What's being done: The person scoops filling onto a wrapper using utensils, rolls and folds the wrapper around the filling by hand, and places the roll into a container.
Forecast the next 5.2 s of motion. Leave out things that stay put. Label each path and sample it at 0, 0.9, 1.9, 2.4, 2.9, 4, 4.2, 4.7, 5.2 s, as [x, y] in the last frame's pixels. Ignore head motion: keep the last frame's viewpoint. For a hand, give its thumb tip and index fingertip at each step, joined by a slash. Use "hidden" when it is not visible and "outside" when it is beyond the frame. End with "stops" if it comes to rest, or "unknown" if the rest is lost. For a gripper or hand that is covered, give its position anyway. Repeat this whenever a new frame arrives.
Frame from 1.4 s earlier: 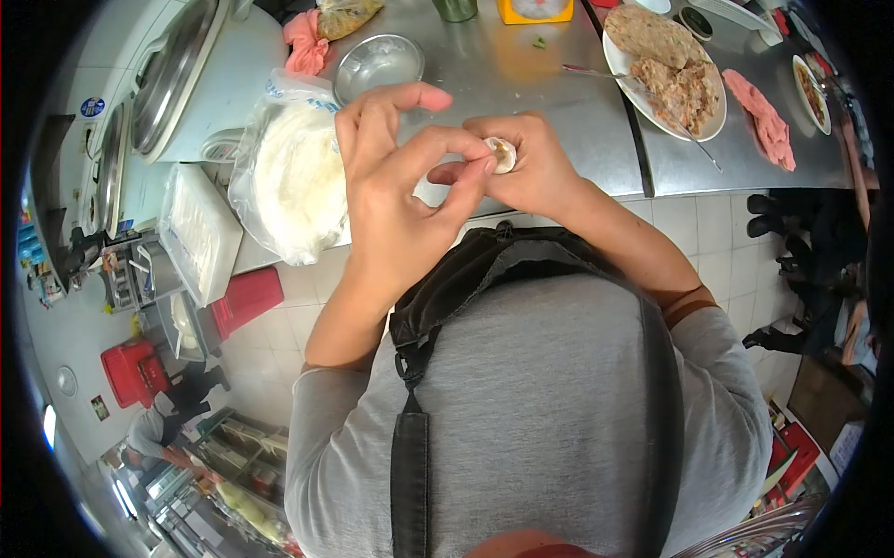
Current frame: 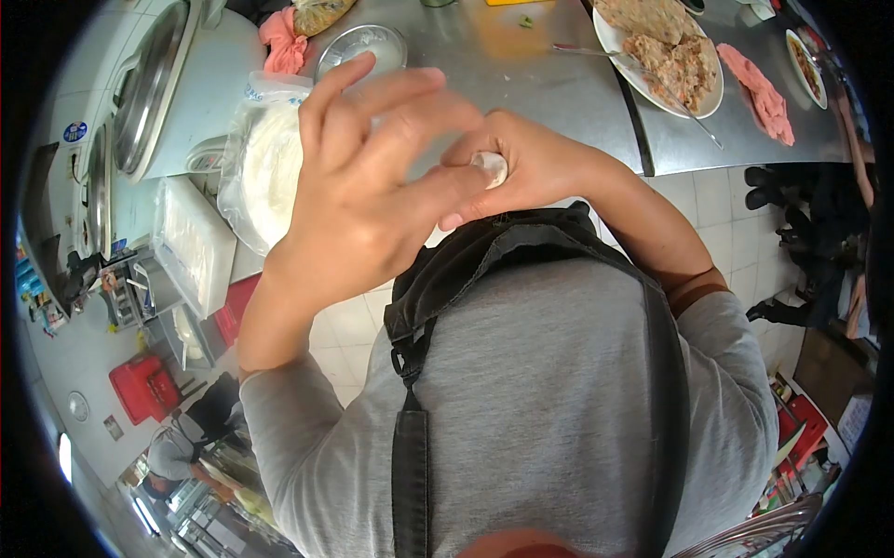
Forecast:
filled white spring roll: [489, 170] [516, 128] [470, 89] [448, 124] [442, 117] [454, 143] [451, 159] [452, 208] [448, 203]
left hand: [439, 192]/[469, 179] [430, 125]/[460, 85] [389, 134]/[447, 34] [447, 155]/[444, 127] [443, 164]/[456, 137] [442, 155]/[434, 140] [442, 161]/[429, 145] [441, 203]/[442, 189] [418, 229]/[438, 215]
right hand: [446, 234]/[454, 204] [464, 188]/[492, 167] [427, 159]/[453, 143] [418, 169]/[433, 155] [412, 146]/[425, 144] [411, 171]/[427, 156] [411, 196]/[424, 174] [430, 259]/[413, 220] [422, 267]/[421, 241]

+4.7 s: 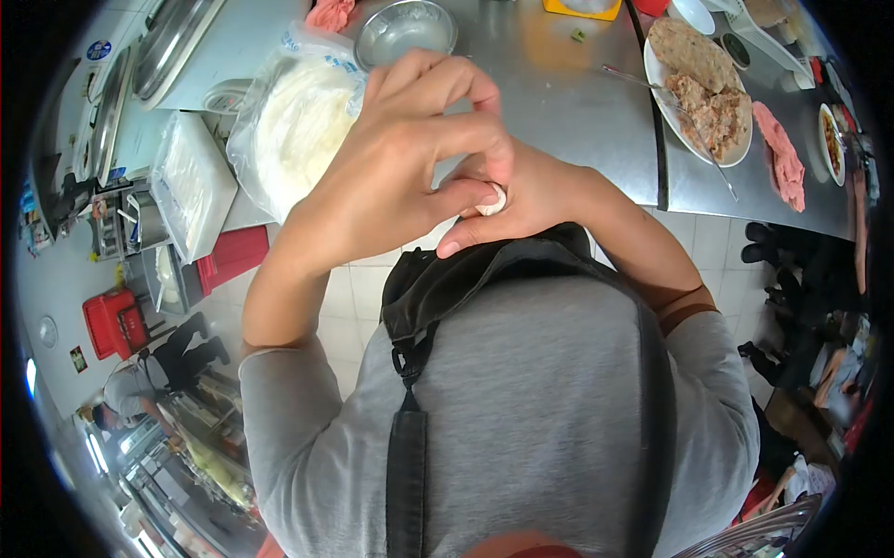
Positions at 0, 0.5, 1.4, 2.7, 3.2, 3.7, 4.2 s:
filled white spring roll: [490, 199] [489, 193] [423, 151] [188, 206] [191, 205] [181, 204] [169, 216]
left hand: [477, 191]/[486, 177] [448, 212]/[475, 203] [509, 199]/[496, 159] [186, 219]/[189, 206] [190, 228]/[190, 208] [196, 210]/[194, 187] [258, 225]/[256, 217]
right hand: [447, 246]/[439, 202] [441, 251]/[442, 225] [473, 91]/[445, 31] [206, 215]/[229, 184] [207, 207]/[230, 177] [306, 177]/[302, 166] [279, 160]/[279, 155]

